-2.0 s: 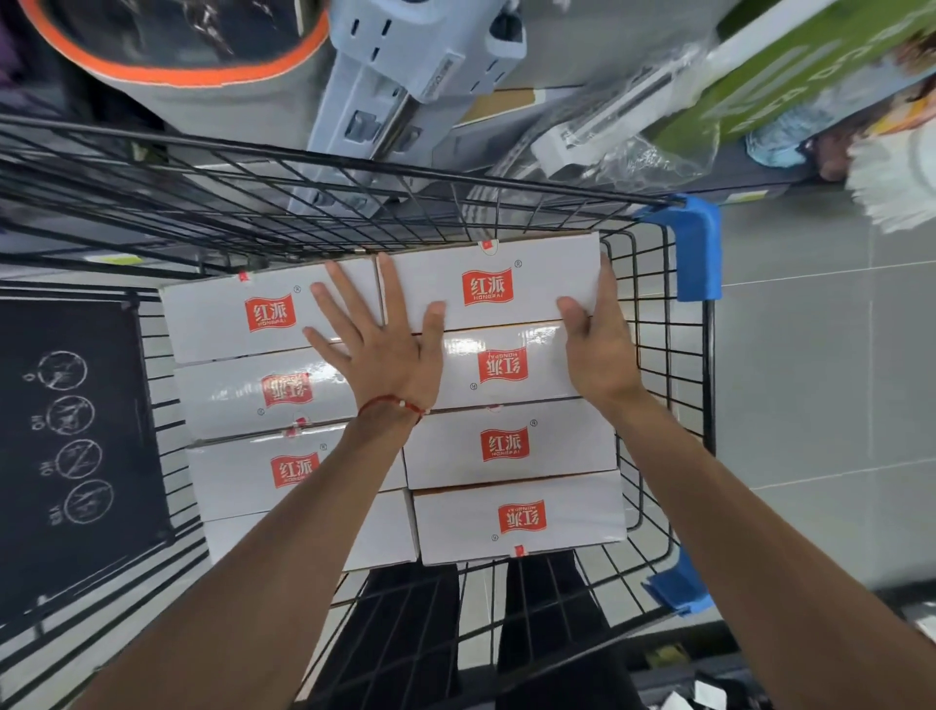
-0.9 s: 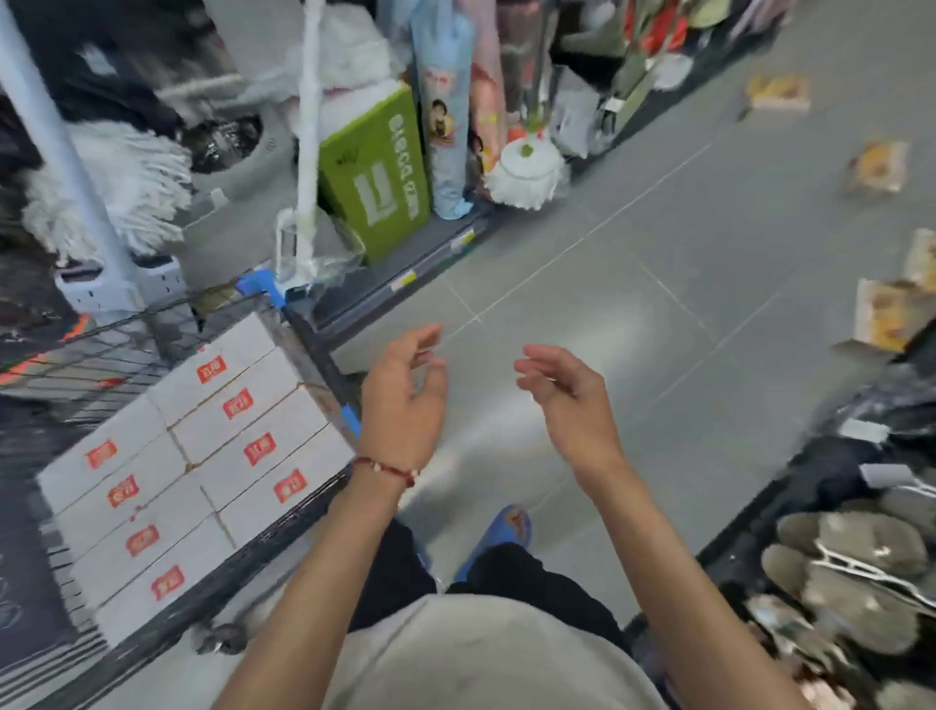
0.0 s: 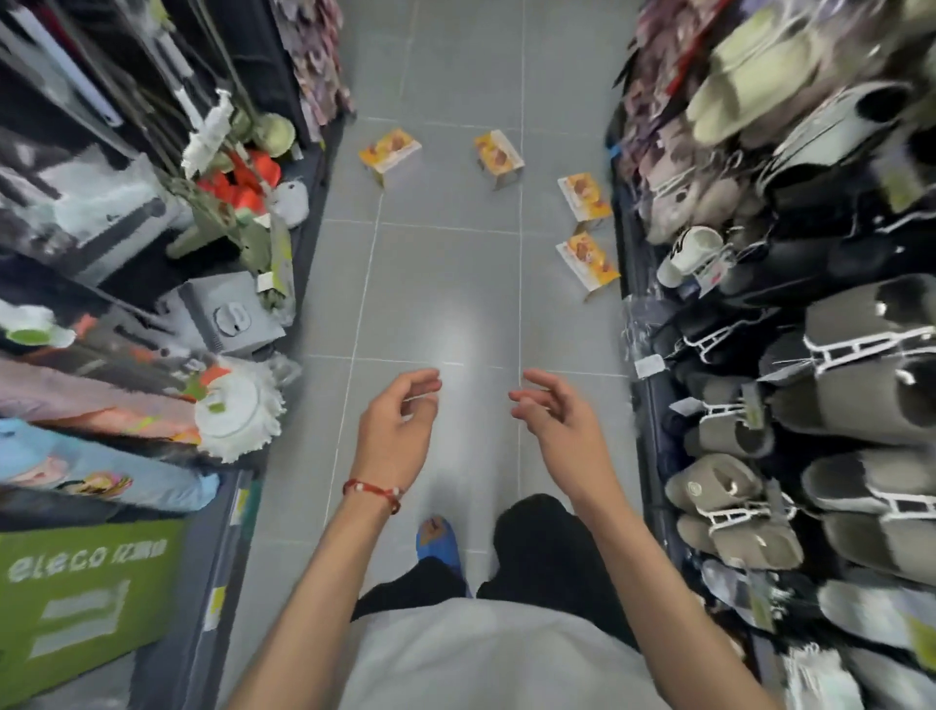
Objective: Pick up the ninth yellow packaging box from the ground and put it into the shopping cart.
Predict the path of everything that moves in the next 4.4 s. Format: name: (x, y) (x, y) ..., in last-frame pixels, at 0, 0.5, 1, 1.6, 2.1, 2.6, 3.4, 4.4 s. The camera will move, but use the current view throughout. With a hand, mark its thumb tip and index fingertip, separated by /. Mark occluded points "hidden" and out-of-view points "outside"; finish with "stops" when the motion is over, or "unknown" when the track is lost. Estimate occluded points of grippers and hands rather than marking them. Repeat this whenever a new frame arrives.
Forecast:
yellow and white snack box: (588, 263) (588, 263) (588, 263) (588, 263) (588, 263) (585, 258) (565, 256) (580, 185)
left hand: (429, 398)/(441, 376) (510, 187)/(523, 171) (576, 99)/(588, 92) (579, 173)/(578, 175) (563, 242)/(553, 242) (568, 249)/(562, 247) (565, 231)/(554, 238) (575, 154)/(572, 157)
right hand: (525, 408)/(520, 377) (593, 199)/(592, 183) (633, 129)/(636, 120) (616, 194)/(620, 192) (593, 267)/(603, 277) (583, 270)/(591, 282) (586, 257)/(577, 274) (607, 194)/(610, 208)

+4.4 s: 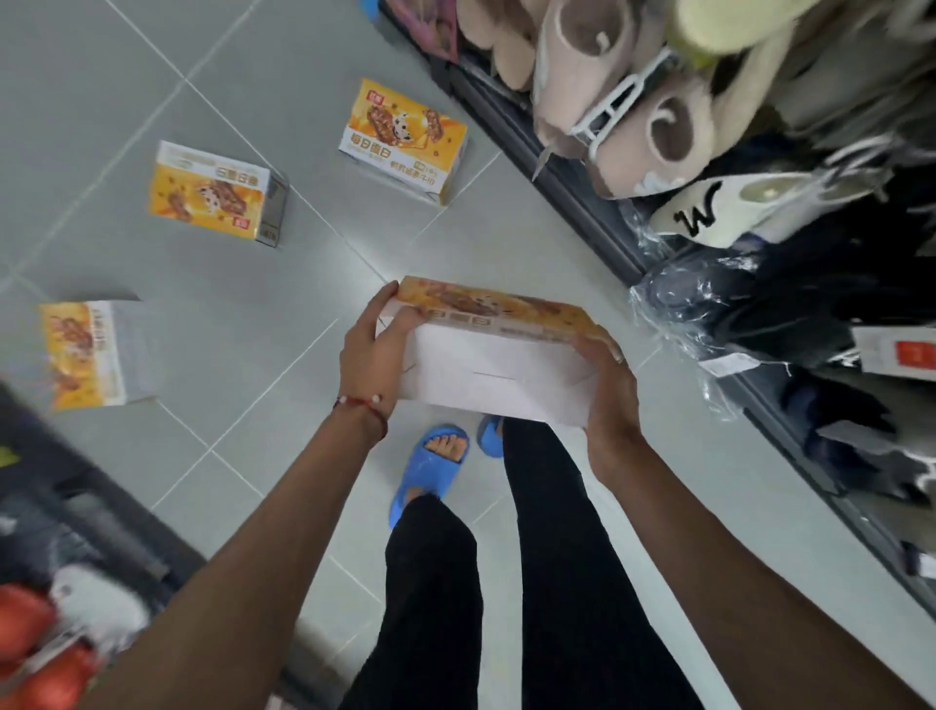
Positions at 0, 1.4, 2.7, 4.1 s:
yellow and white snack box: (494, 351) outside outside outside
left hand: (427, 309)/(409, 283) outside outside outside
right hand: (571, 338)/(576, 322) outside outside outside

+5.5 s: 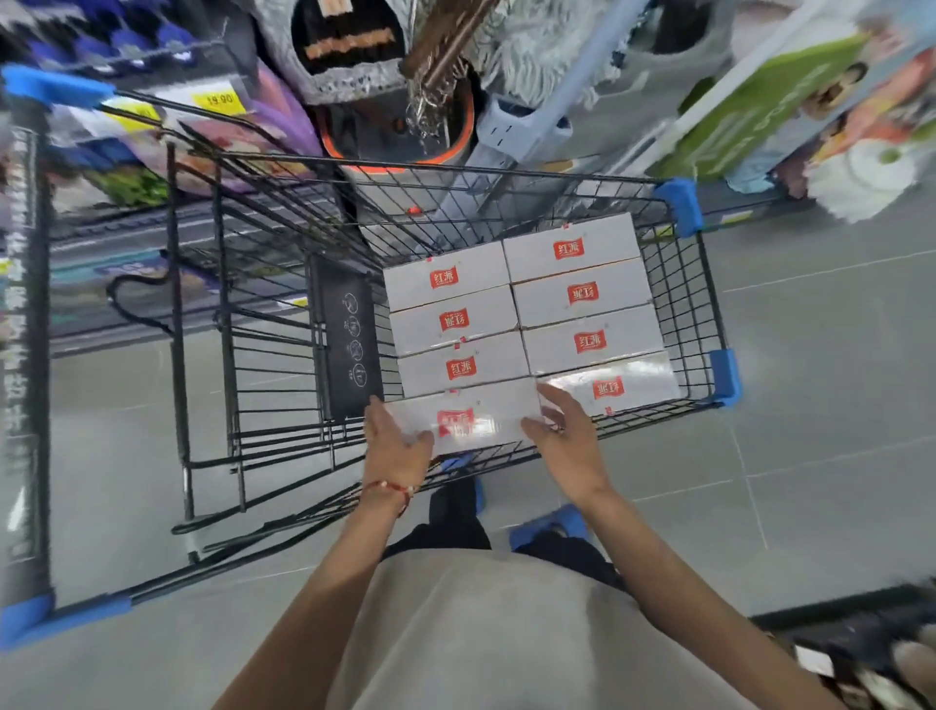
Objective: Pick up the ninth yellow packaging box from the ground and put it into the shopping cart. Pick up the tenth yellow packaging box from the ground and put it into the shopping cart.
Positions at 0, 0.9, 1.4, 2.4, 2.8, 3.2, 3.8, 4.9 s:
yellow and white snack box: (461, 419) (717, 497) hidden hidden hidden hidden hidden hidden
left hand: (427, 433)/(373, 399) (932, 459)/(931, 417) outside outside outside outside outside outside
right hand: (524, 420)/(536, 386) outside outside outside outside outside outside outside

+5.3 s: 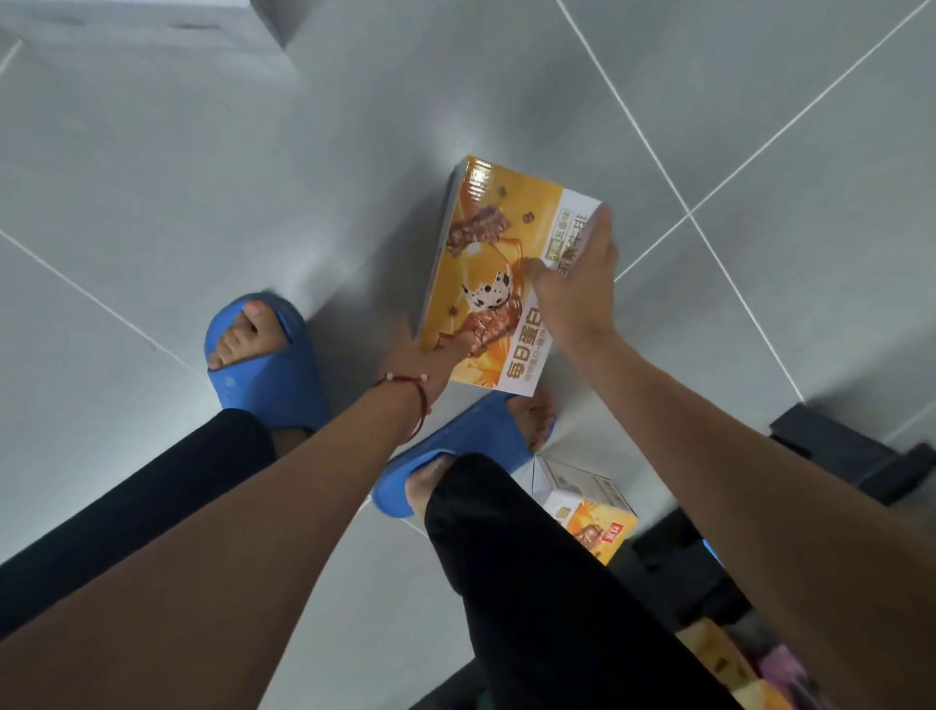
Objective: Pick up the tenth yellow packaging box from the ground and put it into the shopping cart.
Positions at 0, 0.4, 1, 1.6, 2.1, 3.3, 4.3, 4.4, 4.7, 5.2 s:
yellow and white snack box: (506, 275) (493, 275) (446, 288) (431, 361) hidden hidden hidden hidden hidden hidden
left hand: (471, 327)/(399, 314) (434, 306)/(423, 298) (355, 233)/(344, 259) (296, 232)/(272, 262) unknown
right hand: (526, 266)/(591, 217) (554, 256)/(578, 229) (550, 243)/(537, 268) (561, 266)/(579, 329) unknown

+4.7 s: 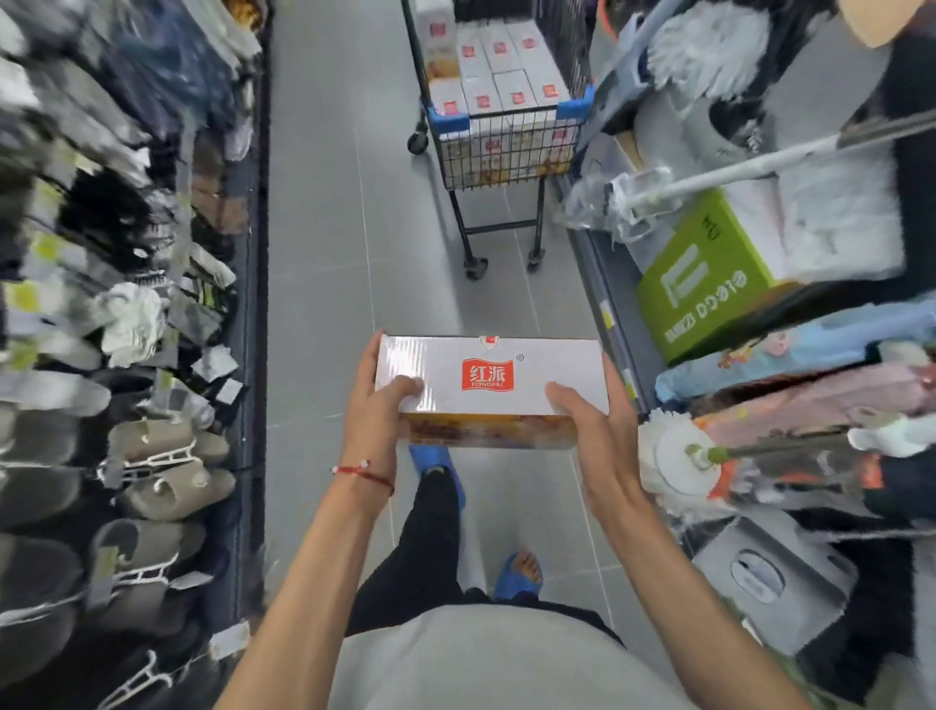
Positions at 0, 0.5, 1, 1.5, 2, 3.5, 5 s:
yellow and white snack box: (490, 386) (400, 159) (393, 3) outside outside outside outside
left hand: (420, 386)/(394, 334) (341, 148)/(325, 125) outside outside outside outside outside
right hand: (552, 389)/(568, 354) (446, 157)/(461, 135) (437, 0)/outside outside outside outside/(493, 5) outside

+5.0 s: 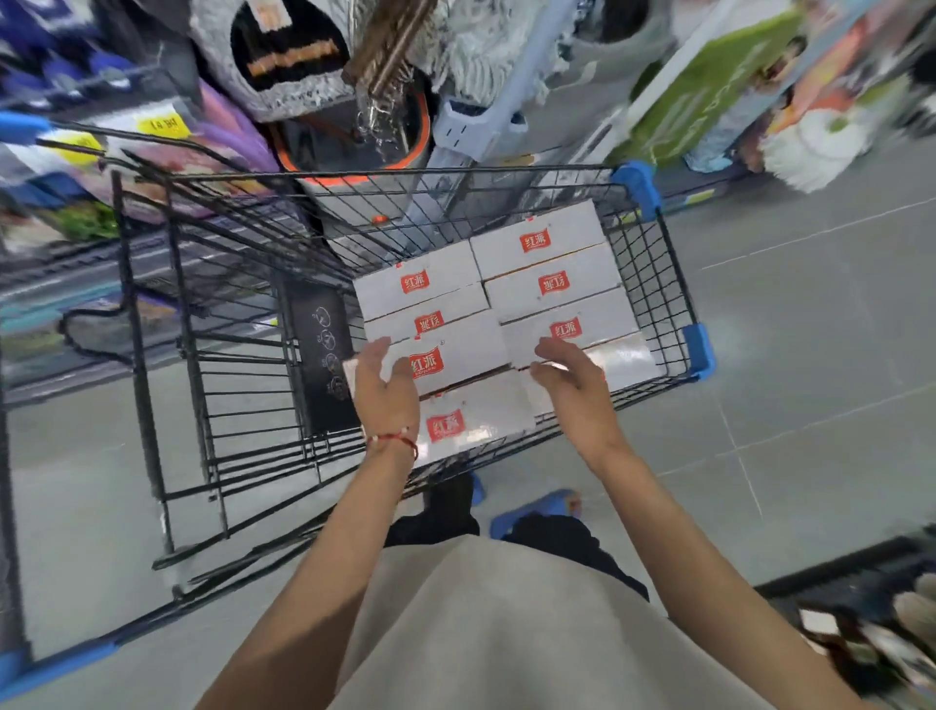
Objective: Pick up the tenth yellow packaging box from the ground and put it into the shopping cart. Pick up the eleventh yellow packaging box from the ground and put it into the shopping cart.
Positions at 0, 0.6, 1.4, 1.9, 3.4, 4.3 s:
left hand: (402, 363)/(391, 341) (801, 404)/(824, 387) outside outside outside outside
right hand: (535, 367)/(534, 344) (931, 483)/(933, 457) outside outside outside outside

